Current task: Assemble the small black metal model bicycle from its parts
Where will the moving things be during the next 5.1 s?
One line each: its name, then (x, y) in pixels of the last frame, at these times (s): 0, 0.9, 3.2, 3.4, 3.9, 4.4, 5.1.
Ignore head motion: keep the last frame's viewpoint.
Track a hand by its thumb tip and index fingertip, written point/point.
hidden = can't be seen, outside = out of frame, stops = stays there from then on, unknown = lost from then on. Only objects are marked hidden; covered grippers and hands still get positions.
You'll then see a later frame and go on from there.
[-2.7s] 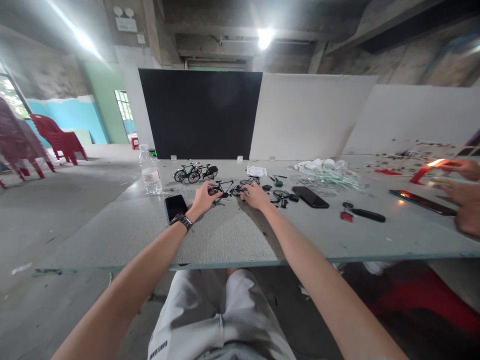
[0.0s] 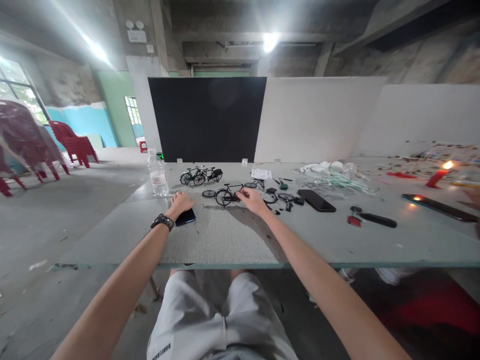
partly assembled black model bicycle: (229, 194) (229, 193) (229, 209) (228, 208) (227, 199) (230, 197) (225, 200)
thin black screwdriver: hidden hidden (247, 203) (246, 200) (246, 193) hidden hidden
right hand: (236, 192)/(238, 199) (235, 191)/(239, 199) (239, 207)/(235, 209) (236, 202)/(235, 207) (236, 193)/(236, 197) (242, 190)/(239, 192) (234, 198)/(233, 196)

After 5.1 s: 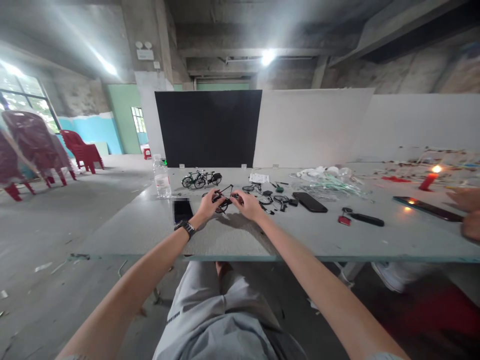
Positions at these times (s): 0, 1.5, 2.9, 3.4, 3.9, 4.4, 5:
right hand: (231, 197)/(231, 196) (251, 199)/(252, 198) (251, 197)/(248, 197) (241, 199)/(240, 195) (245, 197)/(244, 195) (247, 197)/(247, 195) (249, 195)/(249, 197)

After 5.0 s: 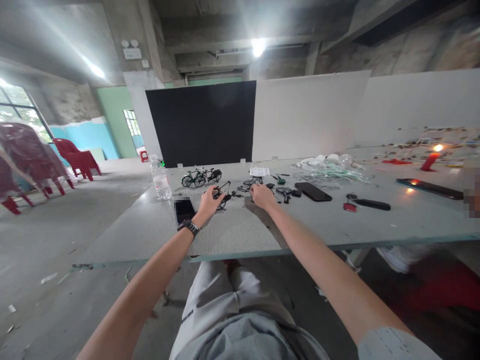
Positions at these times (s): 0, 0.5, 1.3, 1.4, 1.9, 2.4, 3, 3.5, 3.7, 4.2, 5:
right hand: (252, 190)/(251, 193) (251, 191)/(251, 193) (243, 191)/(243, 192) (237, 192)/(238, 191) (236, 190)/(236, 193) (234, 190)/(233, 198) (228, 194)/(232, 201) (253, 182)/(253, 188) (250, 183)/(252, 190) (247, 193)/(249, 196) (249, 198)/(250, 199)

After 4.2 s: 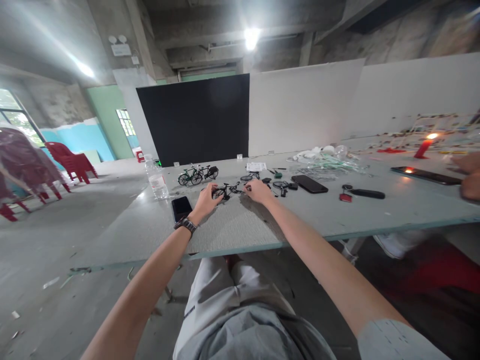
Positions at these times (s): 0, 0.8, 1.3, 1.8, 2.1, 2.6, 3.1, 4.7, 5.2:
left hand: (223, 195)/(219, 187) (221, 194)/(220, 190) (218, 192)/(216, 194) (215, 192)/(212, 190) (217, 192)/(212, 188) (219, 187)/(211, 185) stops
right hand: (244, 188)/(246, 192) (246, 193)/(247, 194) (246, 191)/(247, 193) (245, 186)/(245, 188) (244, 183)/(240, 184) (238, 190)/(236, 191) (241, 187)/(239, 187) (230, 190)/(227, 191) (230, 188)/(227, 189)

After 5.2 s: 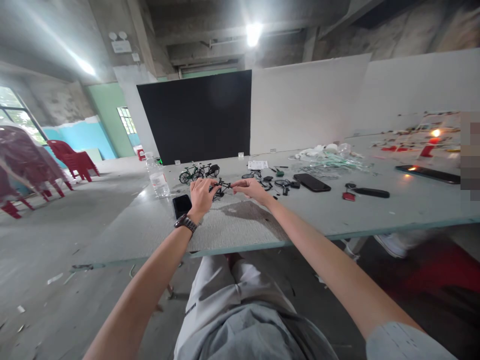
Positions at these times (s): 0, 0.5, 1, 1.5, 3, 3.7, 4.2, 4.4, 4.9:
left hand: (220, 185)/(216, 184) (223, 188)/(220, 186) (223, 187)/(224, 185) (224, 187)/(224, 184) (222, 190)/(228, 179) (223, 188)/(224, 177) (223, 189)/(222, 194) stops

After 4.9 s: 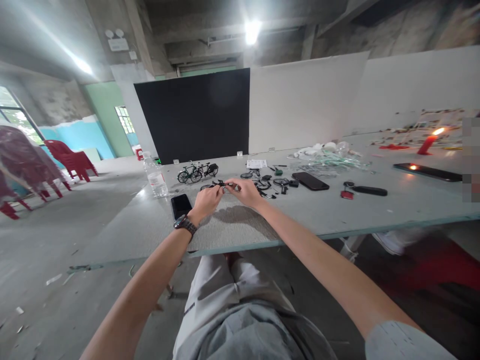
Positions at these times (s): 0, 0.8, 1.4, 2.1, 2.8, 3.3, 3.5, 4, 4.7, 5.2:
thin black screwdriver: (233, 186) (231, 189) (229, 191) (232, 197) stops
left hand: (221, 189)/(221, 195) (220, 189)/(222, 189) (226, 192)/(225, 197) (230, 197)/(229, 206) (229, 197)/(228, 205) (230, 199)/(229, 208) stops
right hand: (225, 187)/(222, 186) (245, 168)/(238, 173) (246, 181)/(244, 184) (240, 185)/(238, 185) (237, 187)/(235, 188) (239, 182)/(236, 181) (243, 179)/(240, 180) (263, 170)/(259, 172) (276, 176)/(271, 178) (276, 182)/(271, 184)

